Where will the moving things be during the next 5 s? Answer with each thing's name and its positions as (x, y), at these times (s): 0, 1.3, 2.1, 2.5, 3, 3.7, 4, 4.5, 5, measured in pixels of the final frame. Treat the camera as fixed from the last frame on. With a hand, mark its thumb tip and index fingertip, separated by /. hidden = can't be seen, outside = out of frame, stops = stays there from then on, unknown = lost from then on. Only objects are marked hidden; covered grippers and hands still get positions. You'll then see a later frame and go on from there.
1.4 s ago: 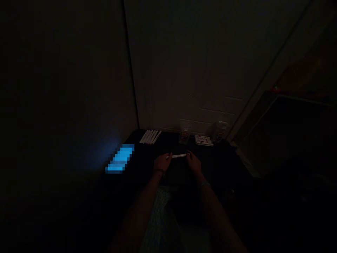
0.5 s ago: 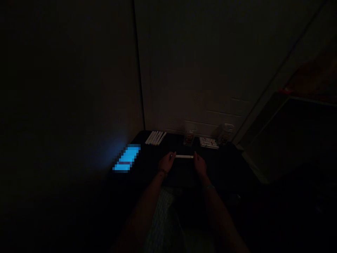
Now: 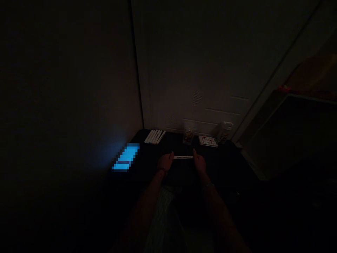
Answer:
left hand: (174, 153)/(173, 162) (176, 153)/(175, 155) (176, 153)/(175, 157) (177, 154)/(175, 157) (177, 154)/(176, 154) (176, 154)/(174, 154) stops

